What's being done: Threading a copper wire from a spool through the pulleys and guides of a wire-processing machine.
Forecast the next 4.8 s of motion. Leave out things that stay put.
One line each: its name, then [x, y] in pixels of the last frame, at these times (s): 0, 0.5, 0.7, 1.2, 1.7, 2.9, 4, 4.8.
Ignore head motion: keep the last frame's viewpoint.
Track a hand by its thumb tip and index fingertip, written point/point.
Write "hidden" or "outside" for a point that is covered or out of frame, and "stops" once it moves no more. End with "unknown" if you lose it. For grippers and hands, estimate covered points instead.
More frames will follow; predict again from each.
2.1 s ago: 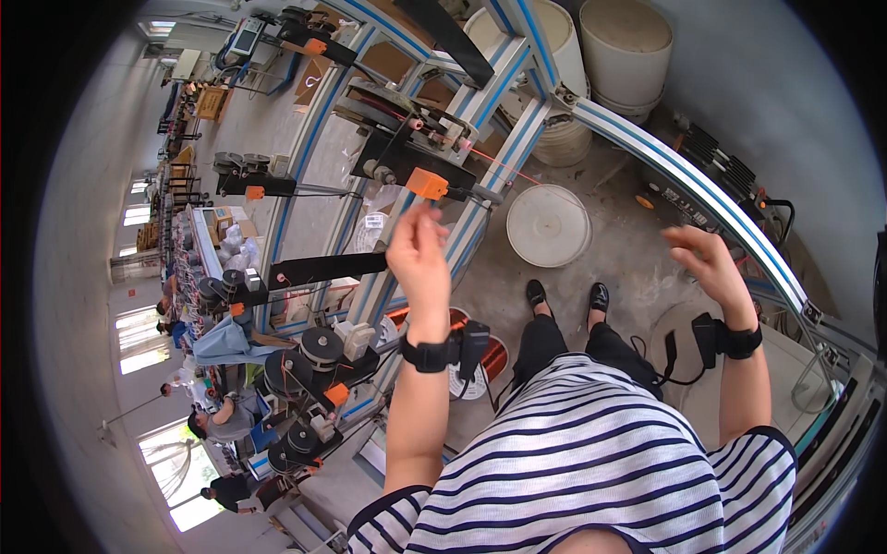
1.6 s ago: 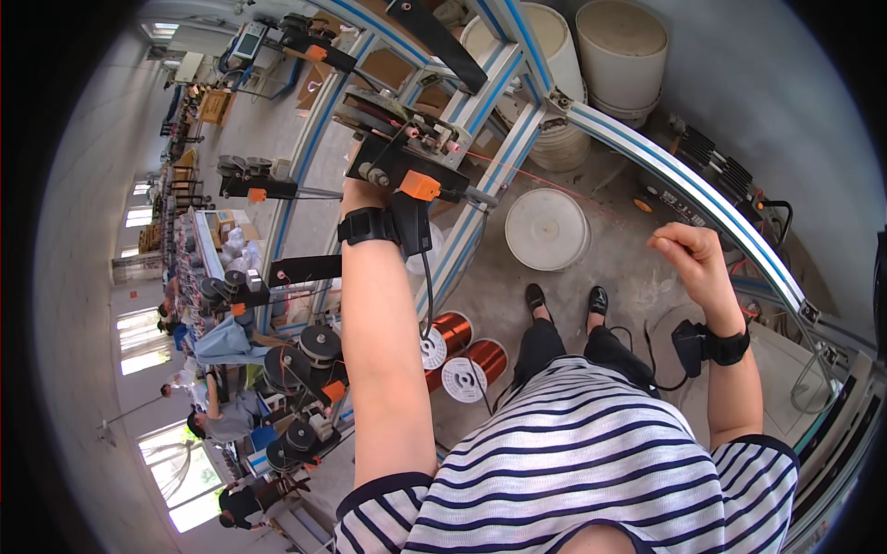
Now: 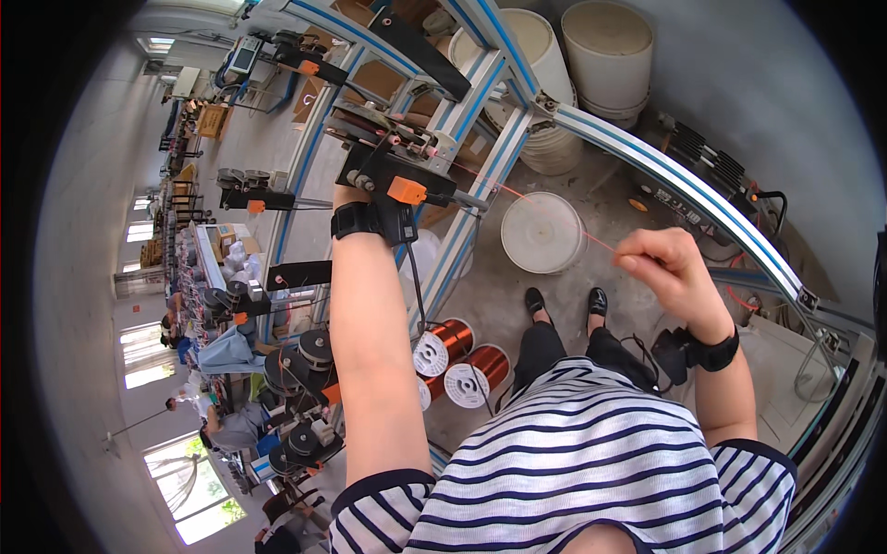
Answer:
thin copper wire: [589, 237] [585, 227] [598, 222] [669, 217] [689, 213] [718, 344] [747, 418] [766, 469]
left hand: [381, 137]/[394, 117] [379, 133]/[389, 125] [381, 137]/[388, 132] [372, 137]/[376, 131] [318, 165]/[315, 150] [785, 275]/[793, 288] [828, 272]/[824, 295] [778, 413]/[771, 413]
right hand: [625, 261]/[624, 263] [661, 273]/[654, 265] [640, 252]/[635, 250] [801, 309]/[799, 310] [813, 322]/[812, 322] [676, 369]/[678, 364] [726, 429]/[723, 422] [736, 487]/[735, 477]

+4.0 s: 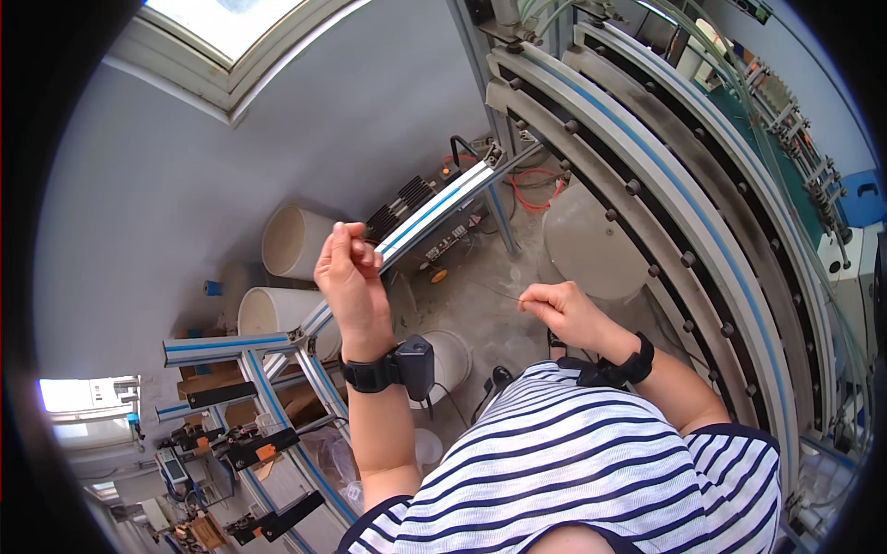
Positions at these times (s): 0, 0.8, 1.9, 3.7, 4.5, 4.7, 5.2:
thin copper wire: [492, 292] [587, 245] [648, 243] [593, 179] [595, 176] [663, 203] [741, 128]
left hand: [337, 225]/[358, 226] [510, 245]/[523, 246] [620, 288]/[631, 297] [608, 234]/[625, 224] [600, 239]/[623, 227] [604, 243]/[618, 225] [535, 285]/[550, 269]
right hand: [526, 305]/[522, 306] [620, 282]/[606, 284] [743, 196]/[732, 195] [727, 132]/[723, 151] [724, 171]/[709, 171] [723, 165]/[713, 166] [808, 103]/[812, 102]

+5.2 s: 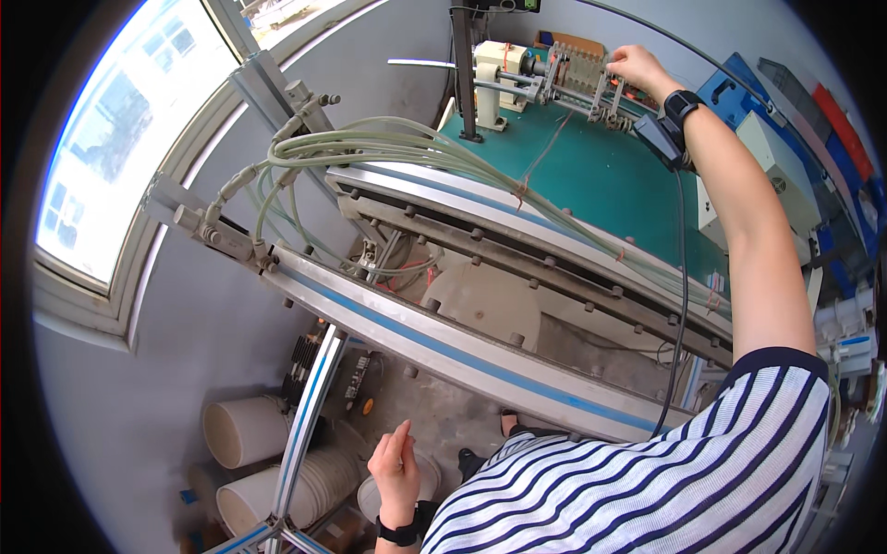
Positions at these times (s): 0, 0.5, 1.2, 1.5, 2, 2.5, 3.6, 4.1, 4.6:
thin copper wire: [546, 150] [528, 140] [553, 122] [520, 210] [534, 149] [567, 151] [386, 522] stops
left hand: [406, 440]/[409, 424] [463, 393]/[468, 376] [465, 392]/[471, 377] [464, 399]/[470, 382] [442, 415]/[441, 396] [446, 407]/[449, 392] [462, 440]/[450, 419] [582, 475]/[584, 447] [552, 431]/[549, 424]
right hand: [610, 65]/[615, 58] [592, 65]/[611, 46] [571, 115]/[567, 109] [486, 174]/[490, 176] [546, 82]/[540, 83] [594, 52]/[588, 47] [764, 388]/[757, 366] [575, 440]/[550, 442] [566, 417]/[556, 418]

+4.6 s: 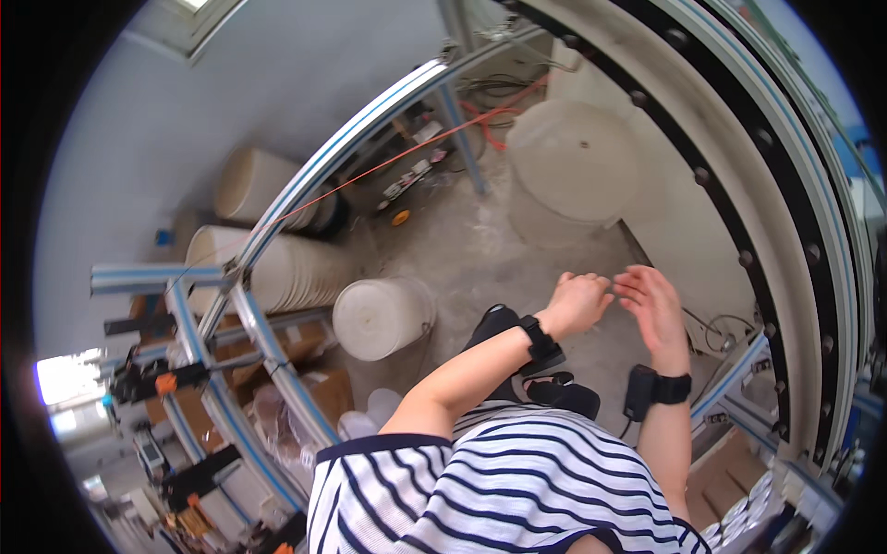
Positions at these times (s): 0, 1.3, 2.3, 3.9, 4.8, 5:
left hand: [609, 299]/[608, 291] [610, 321]/[611, 315] [570, 344]/[572, 340] [671, 370]/[668, 364] [666, 468]/[664, 463] [685, 471]/[682, 465]
right hand: [648, 272]/[634, 270] [629, 322]/[625, 324] [545, 437]/[541, 436] [513, 453]/[510, 455] [495, 424]/[493, 419] [477, 445]/[474, 444]

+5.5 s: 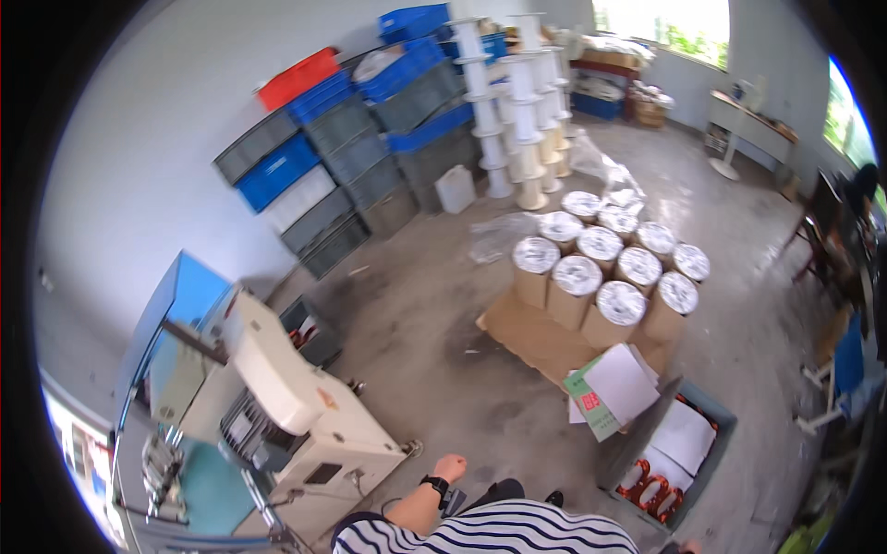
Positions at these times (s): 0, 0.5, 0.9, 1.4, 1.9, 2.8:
left hand: [463, 463]/[462, 463] [407, 459]/[408, 464] [381, 358]/[386, 363] [342, 342]/[347, 347] [283, 280]/[285, 283] [239, 307]/[242, 310]
right hand: [674, 543]/[679, 541] [554, 356]/[555, 358] [596, 343]/[602, 346] [389, 218]/[390, 221] [330, 203]/[330, 201] [249, 251]/[251, 250]

